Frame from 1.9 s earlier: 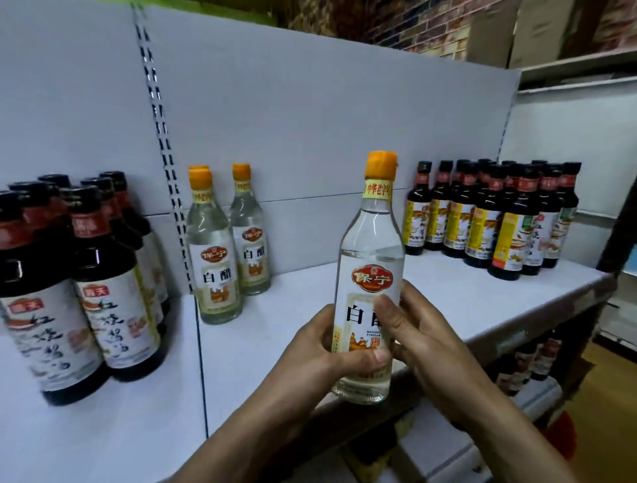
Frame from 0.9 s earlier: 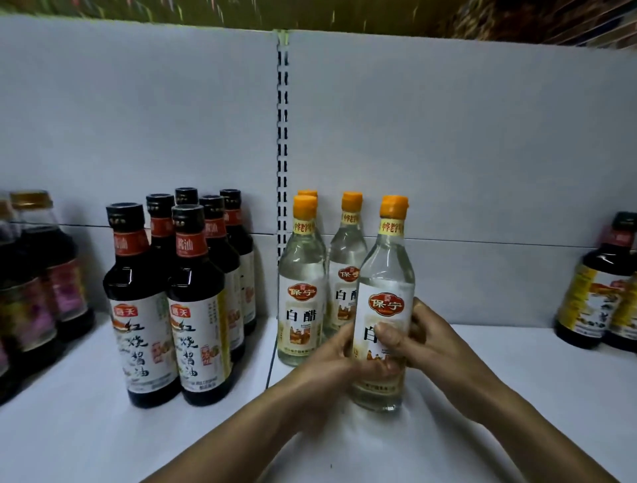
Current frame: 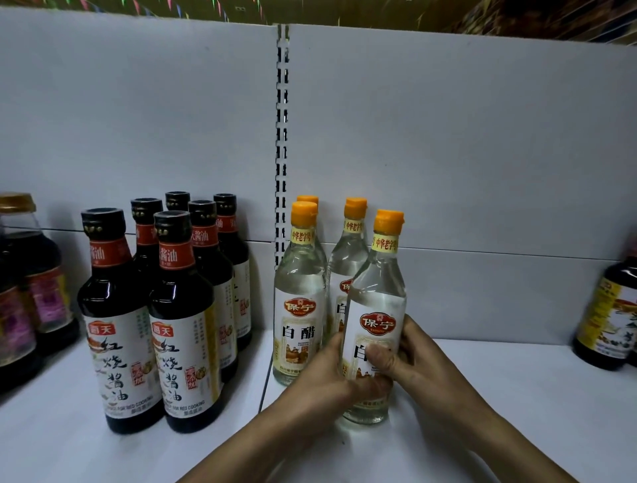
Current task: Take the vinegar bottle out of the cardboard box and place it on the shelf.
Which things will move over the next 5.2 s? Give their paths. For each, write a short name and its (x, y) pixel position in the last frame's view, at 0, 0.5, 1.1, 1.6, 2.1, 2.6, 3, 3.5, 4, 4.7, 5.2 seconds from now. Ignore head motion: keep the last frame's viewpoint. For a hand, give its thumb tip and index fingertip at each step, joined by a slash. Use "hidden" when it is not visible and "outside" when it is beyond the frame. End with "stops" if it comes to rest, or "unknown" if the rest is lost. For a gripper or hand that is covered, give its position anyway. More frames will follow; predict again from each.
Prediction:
clear vinegar bottle with orange cap: (375, 321) (369, 316) (364, 307) (356, 302) (352, 301) (357, 301) (359, 309) (359, 309) (359, 309) hidden hidden
left hand: (381, 384)/(376, 339) (384, 379)/(365, 334) (320, 313)/(295, 296) (318, 313)/(278, 277) (319, 316)/(288, 282) (325, 320)/(272, 282) (349, 342)/(327, 305) outside/(505, 443) unknown
right hand: (368, 349)/(367, 317) (357, 351)/(364, 319) (351, 333)/(365, 308) (345, 326)/(359, 290) (341, 326)/(356, 292) (350, 329)/(369, 290) (363, 347)/(400, 304) outside unknown

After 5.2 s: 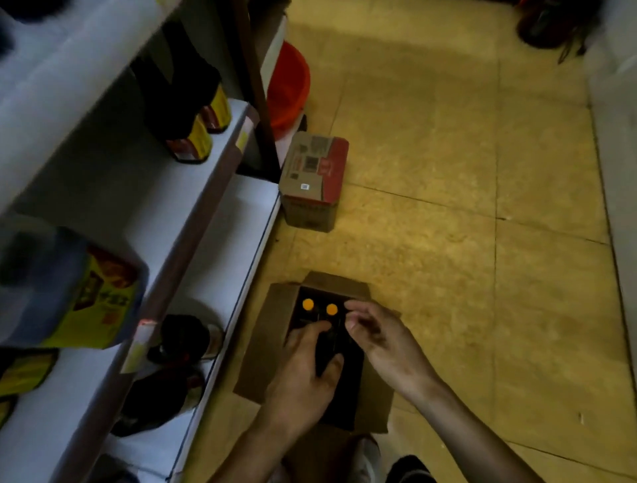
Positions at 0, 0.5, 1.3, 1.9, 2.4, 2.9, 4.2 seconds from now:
clear vinegar bottle with orange cap: (331, 321) (331, 321) (329, 318) (329, 317) (332, 315) (335, 320) (334, 306)
left hand: (340, 349)/(332, 315) (331, 326)/(328, 304) (328, 322)/(322, 297) (328, 326)/(322, 299) (328, 328)/(322, 297) (338, 335)/(337, 310) (343, 336)/(338, 306)
right hand: (347, 318)/(342, 303) (332, 310)/(332, 298) (327, 315)/(328, 295) (322, 310)/(325, 300) (336, 300)/(336, 295) (335, 303)/(334, 296) (332, 304)/(341, 274)

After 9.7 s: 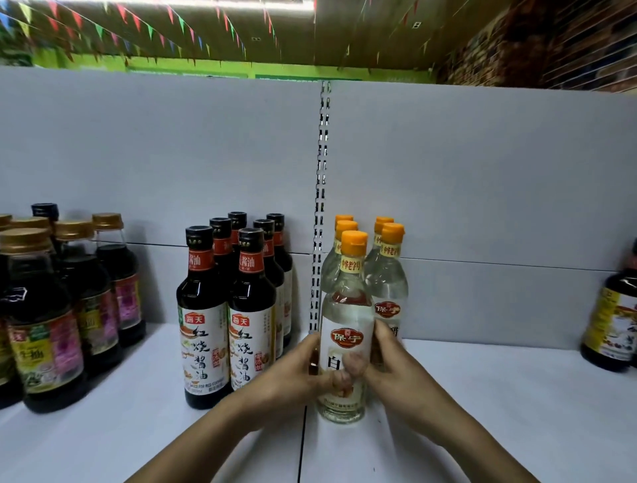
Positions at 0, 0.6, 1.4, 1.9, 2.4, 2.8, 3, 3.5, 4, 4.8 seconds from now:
left hand: (351, 373)/(350, 338) (354, 375)/(340, 330) (353, 369)/(332, 319) (351, 354)/(316, 289) (396, 435)/(398, 357) outside outside unknown
right hand: (341, 352)/(349, 308) (342, 352)/(350, 315) (339, 348)/(347, 315) (358, 346)/(362, 318) (426, 448)/(438, 398) outside outside unknown

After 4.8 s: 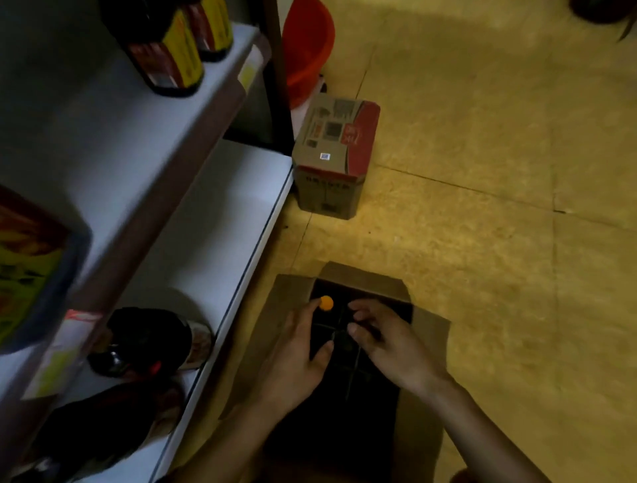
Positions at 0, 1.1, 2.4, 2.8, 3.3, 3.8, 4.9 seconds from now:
clear vinegar bottle with orange cap: (325, 315) (323, 315) (340, 301) (348, 290) (341, 280) (337, 274) (366, 408)
left hand: (332, 337)/(320, 292) (323, 312)/(319, 275) (356, 332)/(340, 289) (352, 326)/(337, 281) (354, 332)/(347, 298) (349, 324)/(339, 289) outside/(366, 433)
right hand: (349, 323)/(346, 303) (323, 312)/(319, 299) (336, 289)/(337, 260) (345, 287)/(355, 264) (345, 283)/(336, 259) (343, 287)/(338, 253) (372, 437)/(358, 388)

